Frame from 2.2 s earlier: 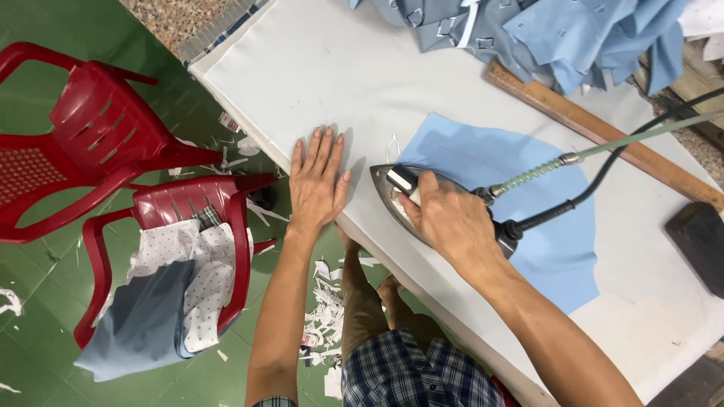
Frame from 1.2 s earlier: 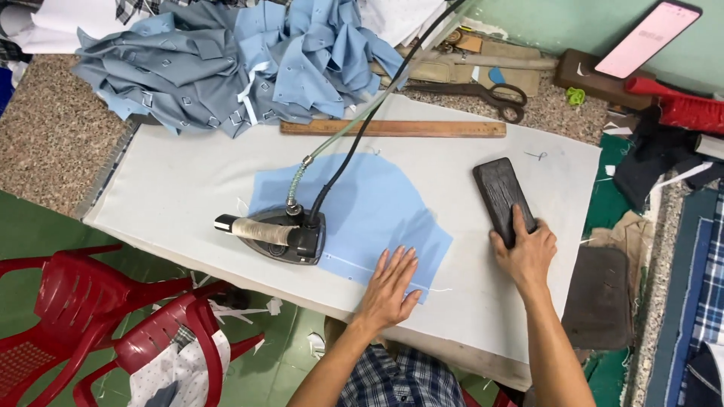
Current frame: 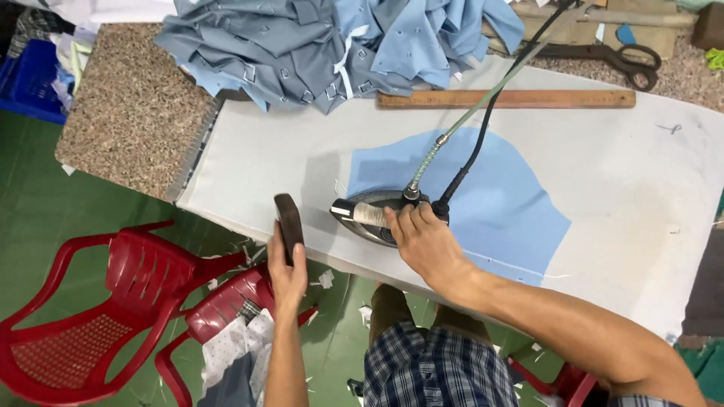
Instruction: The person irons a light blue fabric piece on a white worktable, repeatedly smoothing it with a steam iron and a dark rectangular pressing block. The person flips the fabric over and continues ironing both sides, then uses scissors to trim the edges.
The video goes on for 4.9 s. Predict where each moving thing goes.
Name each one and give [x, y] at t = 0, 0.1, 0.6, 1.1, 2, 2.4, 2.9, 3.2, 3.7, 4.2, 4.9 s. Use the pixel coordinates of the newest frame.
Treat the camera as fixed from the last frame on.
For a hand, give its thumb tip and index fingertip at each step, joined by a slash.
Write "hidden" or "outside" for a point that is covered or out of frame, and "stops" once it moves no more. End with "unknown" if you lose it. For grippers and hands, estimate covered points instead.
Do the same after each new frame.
steam iron: [388, 218] [388, 217] [462, 249] [602, 275] [625, 260] [611, 255] [469, 200] [517, 212] [620, 244] [617, 253] [466, 256]
dark rectangular pressing block: [290, 230] [288, 226] [349, 235] [480, 262] [519, 274] [411, 175] [389, 142] [387, 143] [400, 155] [457, 248] [363, 216]
left hand: [299, 247]/[277, 224] [299, 242]/[271, 219] [372, 254]/[368, 217] [497, 290]/[524, 259] [538, 300]/[561, 274] [437, 187]/[429, 158] [413, 145]/[404, 119] [414, 148]/[403, 121] [425, 167]/[422, 136] [468, 276]/[501, 249] [363, 241]/[392, 208]
right hand: [419, 236]/[392, 213] [410, 225]/[387, 205] [435, 269]/[450, 259] [618, 270]/[630, 263] [653, 310]/[676, 264] [621, 248]/[637, 227] [462, 172]/[478, 163] [525, 180]/[537, 186] [658, 218]/[665, 226] [645, 242]/[657, 230] [443, 273]/[456, 255]

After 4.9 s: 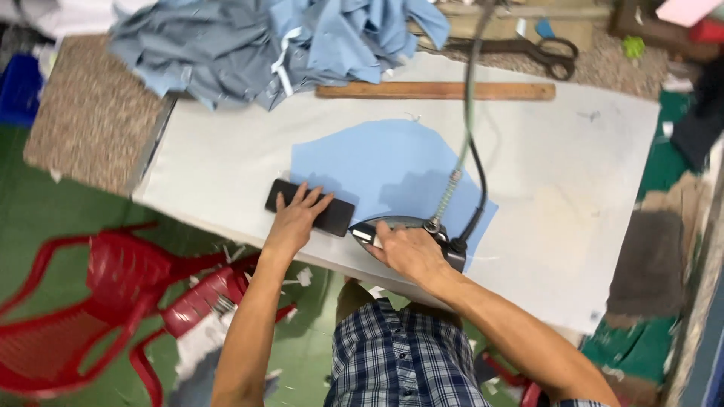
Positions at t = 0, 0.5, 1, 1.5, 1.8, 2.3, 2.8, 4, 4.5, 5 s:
steam iron: [407, 242] [504, 277] [570, 280] [436, 223] [355, 229] [288, 204] [334, 190] [551, 231] [464, 198] [360, 216]
dark rectangular pressing block: [310, 207] [389, 234] [454, 266] [502, 285] [472, 256] [407, 247] [398, 248] [453, 256] [457, 260] [457, 260]
left hand: [307, 229]/[334, 197] [389, 253]/[414, 226] [460, 294]/[484, 256] [502, 305]/[523, 273] [476, 272]/[490, 256] [421, 252]/[429, 229] [390, 268]/[416, 246] [467, 275]/[470, 243] [300, 254]/[302, 243] [286, 223]/[276, 207]
right hand: [369, 253]/[385, 237] [472, 286]/[487, 274] [553, 270]/[568, 262] [420, 222]/[431, 193] [328, 228]/[346, 214] [259, 206]/[281, 191] [308, 194]/[328, 176] [541, 233]/[570, 205] [460, 192]/[471, 165] [341, 225]/[352, 202]

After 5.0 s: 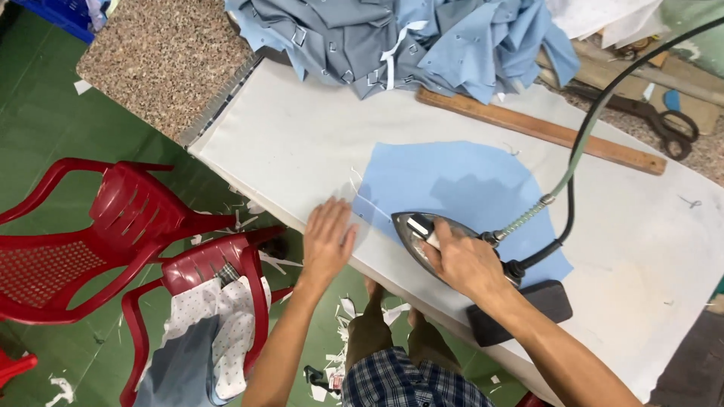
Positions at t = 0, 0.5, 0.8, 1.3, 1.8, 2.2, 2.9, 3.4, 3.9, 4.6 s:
steam iron: [447, 245] [439, 240] [430, 231] [412, 219] [413, 222] [424, 231] [396, 214] [400, 221] [427, 239] [391, 218]
left hand: [356, 225]/[353, 206] [376, 224]/[375, 196] [376, 226]/[375, 197] [354, 209]/[366, 189] [355, 220]/[358, 195] [365, 226]/[368, 201] [347, 217]/[339, 186] [350, 226]/[341, 199] [362, 230]/[362, 206] [350, 230]/[340, 202]
right hand: [425, 249]/[437, 226] [419, 243]/[438, 229] [407, 234]/[426, 220] [393, 226]/[409, 209] [389, 227]/[406, 212] [401, 234]/[421, 219] [373, 220]/[393, 207] [373, 221]/[394, 210] [405, 237]/[425, 227] [366, 219]/[387, 209]

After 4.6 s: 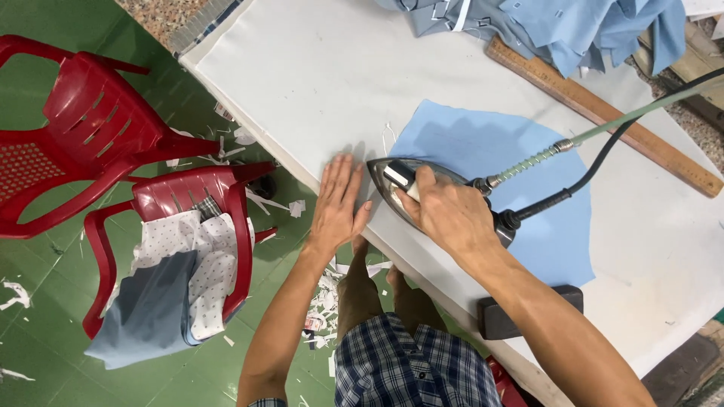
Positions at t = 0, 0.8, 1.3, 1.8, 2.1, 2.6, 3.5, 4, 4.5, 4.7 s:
steam iron: [431, 200] [433, 199] [432, 196] [543, 315] [584, 352] [598, 355] outside [674, 393] [659, 349] [660, 352]
dark rectangular pressing block: [529, 312] [542, 323] [294, 214] [429, 219] [468, 261] [406, 180] [632, 316] outside [689, 308] [679, 297]
left hand: [372, 201]/[365, 165] [528, 320]/[525, 331] [292, 219]/[275, 203] [412, 240]/[455, 224] [445, 282]/[482, 258] [382, 196]/[416, 160] [605, 319]/[624, 298] [533, 263]/[552, 240] [461, 253]/[465, 218] [463, 253]/[469, 219]
right hand: [402, 197]/[426, 187] [389, 193]/[413, 176] [390, 190]/[414, 183] [505, 318]/[520, 302] [552, 351]/[564, 333] [567, 354]/[570, 334] [663, 396]/[659, 398] [689, 371]/[678, 377] [683, 326]/[682, 342] [686, 327]/[684, 341]

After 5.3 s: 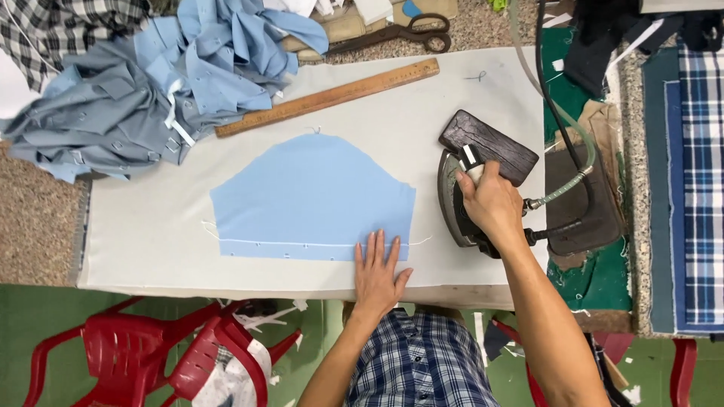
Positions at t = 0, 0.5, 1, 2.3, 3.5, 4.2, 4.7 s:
steam iron: [475, 198] [471, 198] [351, 206] [311, 244] [424, 256] [414, 249] [369, 250]
left hand: [413, 268]/[399, 237] [414, 266]/[401, 236] [412, 289]/[410, 277] [413, 259]/[396, 250] [325, 268]/[310, 249] [368, 265]/[354, 237] [274, 260]/[256, 240]
right hand: [461, 177]/[484, 177] [457, 178]/[481, 175] [325, 225]/[342, 208] [282, 264]/[294, 242] [404, 275]/[416, 251] [392, 264]/[404, 240] [344, 267]/[356, 242]

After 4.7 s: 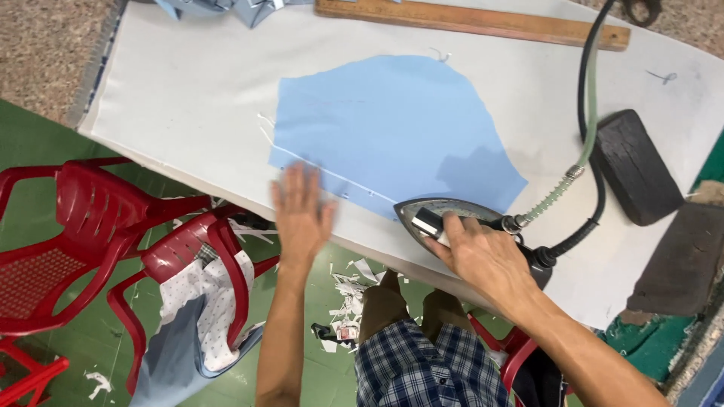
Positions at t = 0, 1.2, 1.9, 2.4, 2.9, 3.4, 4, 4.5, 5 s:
steam iron: [466, 239] [429, 214] [395, 200] [433, 226] [437, 222] [425, 217] [397, 195] [373, 189] [369, 179]
left hand: [335, 199]/[320, 167] [372, 216]/[364, 178] [286, 172]/[271, 143] [310, 197]/[291, 171] [327, 197]/[317, 160] [344, 205]/[335, 167] [347, 203]/[340, 168] [286, 177]/[266, 146] [311, 184]/[299, 150]
right hand: [430, 246]/[449, 222] [395, 219]/[418, 199] [363, 208]/[386, 188] [410, 256]/[427, 213] [416, 245]/[431, 201] [402, 230]/[418, 200] [366, 207]/[385, 182] [345, 203]/[363, 180] [342, 185]/[366, 166]

